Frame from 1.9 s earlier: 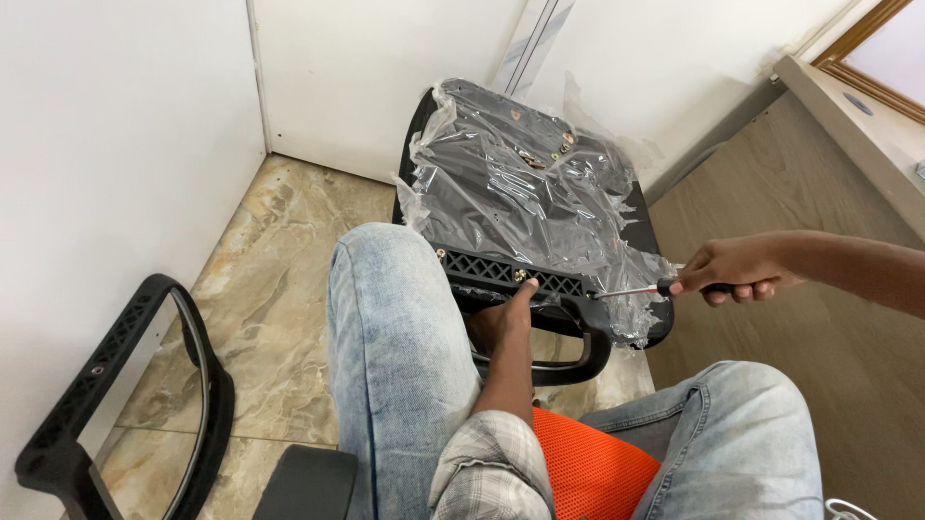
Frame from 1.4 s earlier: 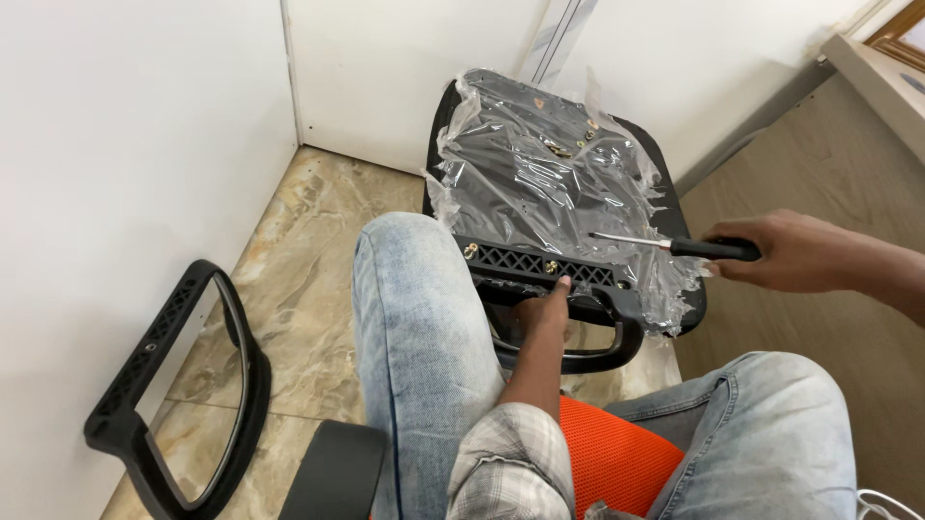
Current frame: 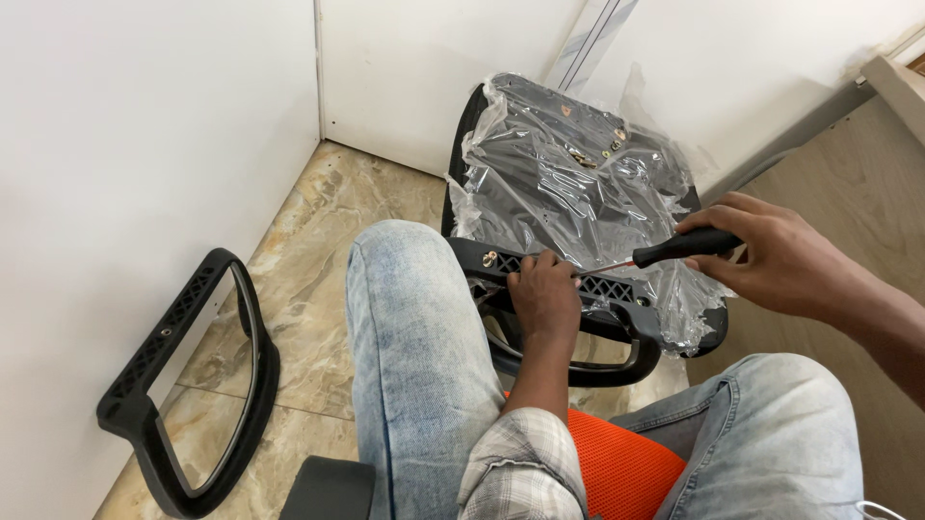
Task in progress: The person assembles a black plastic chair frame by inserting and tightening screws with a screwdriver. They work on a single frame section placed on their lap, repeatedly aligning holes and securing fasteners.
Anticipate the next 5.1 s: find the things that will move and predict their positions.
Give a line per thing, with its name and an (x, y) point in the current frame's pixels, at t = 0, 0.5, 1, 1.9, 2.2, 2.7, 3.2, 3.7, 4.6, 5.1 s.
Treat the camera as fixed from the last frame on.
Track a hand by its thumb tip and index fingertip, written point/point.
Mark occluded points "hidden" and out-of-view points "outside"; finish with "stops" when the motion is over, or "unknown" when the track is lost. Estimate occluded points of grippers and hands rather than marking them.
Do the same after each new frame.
black-handled screwdriver: (647, 256) (647, 253) (669, 241) (653, 241) (646, 236) (648, 250) (653, 245) (649, 251) (640, 251) (636, 251)
black plastic loop armrest: (584, 292) (581, 292) (715, 275) stops
left hand: (574, 277)/(573, 274) (574, 280)/(573, 276) (681, 268)/(659, 233) (675, 255)/(661, 214) (659, 254)/(640, 209) (671, 265)/(658, 223) (670, 274)/(654, 227) (657, 270)/(653, 231) (643, 270)/(631, 217) (655, 267)/(641, 232)
right hand: (685, 265)/(686, 232) (690, 265)/(688, 226) (679, 235)/(720, 235) (675, 256)/(662, 224) (679, 243)/(642, 206) (660, 266)/(645, 224) (655, 255)/(666, 237) (655, 265)/(657, 238) (655, 267)/(641, 217) (665, 262)/(636, 228)

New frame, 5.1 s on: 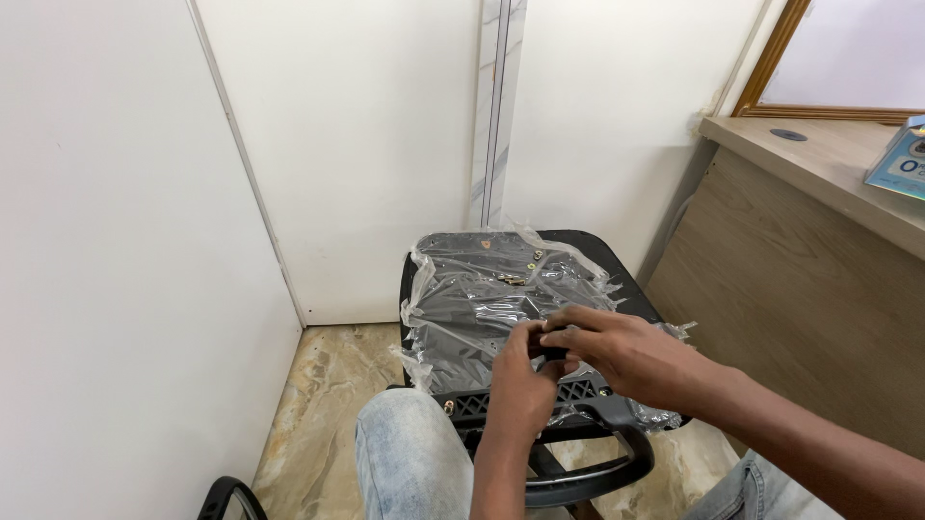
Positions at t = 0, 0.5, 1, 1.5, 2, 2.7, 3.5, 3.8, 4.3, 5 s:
black-handled screwdriver: (549, 352) (561, 348) (559, 351) (554, 367) (567, 359) (563, 355) (561, 357) (555, 360) (559, 354) (558, 352)
left hand: (573, 358)/(553, 329) (584, 363)/(562, 338) (578, 365)/(559, 332) (561, 388)/(549, 361) (531, 399)/(525, 386) stops
right hand: (569, 358)/(537, 337) (573, 358)/(552, 325) (562, 368)/(563, 339) (555, 377)/(544, 335) (589, 361)/(582, 321) (580, 349)/(576, 314) (575, 349)/(572, 315) (578, 357)/(552, 330) (581, 345)/(568, 324) (577, 330)/(561, 305)

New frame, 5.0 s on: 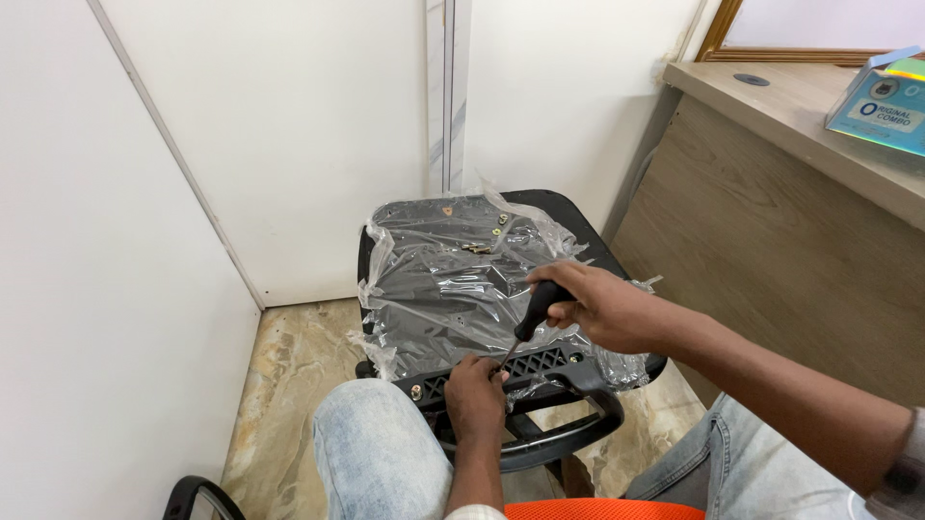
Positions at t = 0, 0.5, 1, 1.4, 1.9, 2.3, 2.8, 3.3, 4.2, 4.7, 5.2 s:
left hand: (502, 372)/(496, 367) (504, 374)/(498, 372) (502, 376)/(499, 369) (557, 333)/(543, 310) (545, 325)/(541, 298) (546, 329)/(536, 299) (550, 337)/(530, 299) (549, 336)/(533, 304) (557, 351)/(531, 312) (542, 342)/(521, 312) (526, 336)/(521, 306)
right hand: (543, 306)/(526, 281) (525, 336)/(498, 302) (550, 317)/(512, 286) (548, 320)/(569, 303) (556, 320)/(521, 299) (545, 337)/(518, 307) (551, 325)/(515, 308) (540, 327)/(553, 305) (544, 342)/(564, 315) (533, 347)/(520, 311) (548, 333)/(491, 314)

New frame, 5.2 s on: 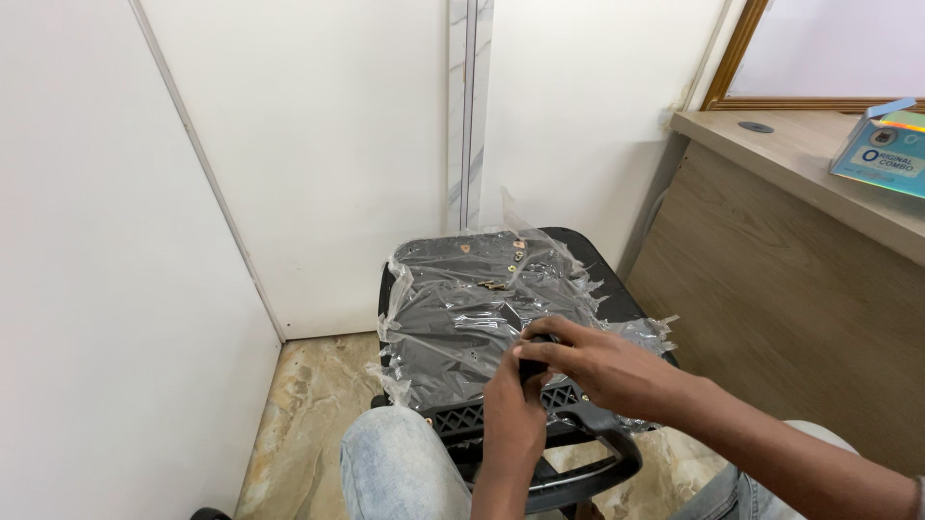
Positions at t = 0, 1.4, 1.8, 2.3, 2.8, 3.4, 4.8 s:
black-handled screwdriver: (530, 367) (548, 372) (551, 366) (547, 360) stops
left hand: (540, 368)/(535, 338) (576, 381)/(544, 341) (575, 376)/(551, 341) (558, 367)/(542, 336) (551, 369)/(534, 334) (565, 380)/(546, 348) (558, 374)/(541, 339)
right hand: (561, 365)/(506, 345) (566, 383)/(534, 356) (568, 375)/(540, 339) (555, 370)/(544, 337) (557, 365)/(524, 344) (559, 380)/(544, 344) (559, 372)/(540, 340)

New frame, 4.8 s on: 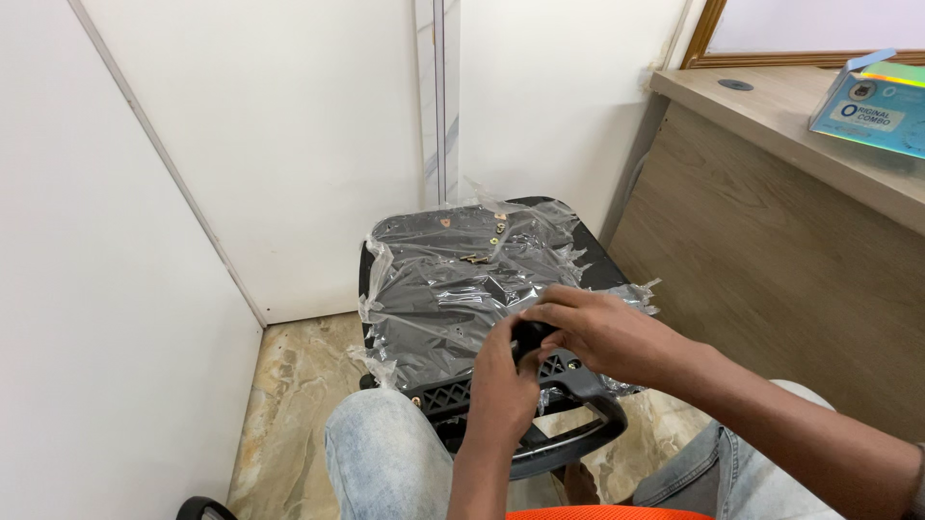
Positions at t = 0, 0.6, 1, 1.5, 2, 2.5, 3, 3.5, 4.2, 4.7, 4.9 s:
left hand: (542, 347)/(523, 313) (538, 342)/(526, 314) (530, 347)/(515, 315) (532, 343)/(520, 313) (524, 340)/(514, 307) (520, 375)/(513, 358) (507, 382)/(497, 375) (508, 381)/(495, 375) (505, 384)/(496, 373) (529, 363)/(507, 347) (526, 348)/(518, 342)
right hand: (541, 345)/(521, 315) (541, 348)/(515, 319) (533, 348)/(506, 318) (534, 350)/(511, 320) (528, 344)/(506, 309) (535, 353)/(526, 323) (552, 335)/(532, 307) (539, 331)/(519, 296) (534, 340)/(527, 306) (508, 352)/(521, 315) (516, 351)/(530, 318)

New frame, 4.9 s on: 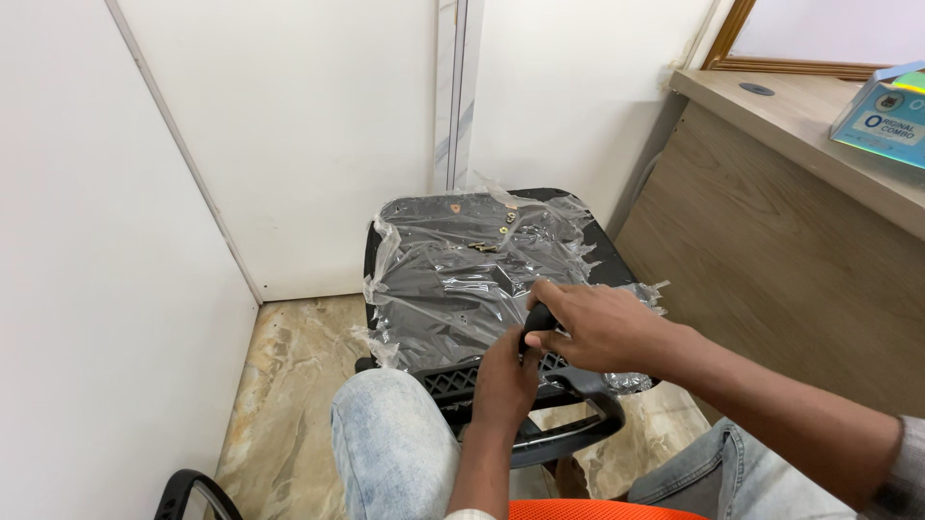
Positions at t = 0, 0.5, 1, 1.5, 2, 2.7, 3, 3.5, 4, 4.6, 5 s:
black-handled screwdriver: (532, 328) (512, 323) (522, 338) (527, 344) (535, 339) (574, 319) (586, 350) (591, 339) (601, 321) (579, 311) (570, 322)
plastic-wrapped black chair seat: (497, 282) (497, 282) (497, 282) (497, 282) (515, 285) (509, 293) (518, 291) (499, 301) (504, 292) (498, 287) (492, 283)
black plastic loop armrest: (542, 373) (542, 373) (542, 373) (542, 373) (522, 376) (551, 373) (583, 370) (567, 375) (581, 364) (578, 365) (574, 365)
left hand: (539, 340)/(531, 333) (524, 333)/(520, 333) (534, 348)/(533, 335) (547, 354)/(527, 330) (430, 337)/(359, 353) (467, 356)/(410, 394) (507, 371)/(432, 382) (478, 385)/(414, 414) (562, 373)/(557, 356) (567, 372)/(558, 358) (563, 362)/(556, 356)
right hand: (532, 341)/(548, 309) (500, 330)/(522, 314) (506, 346)/(513, 335) (513, 270)/(550, 316) (530, 272)/(568, 318) (586, 227)/(584, 275) (564, 276)/(578, 326) (606, 262)/(618, 308) (603, 313)/(606, 296) (561, 306)/(595, 312) (593, 328)/(576, 319)

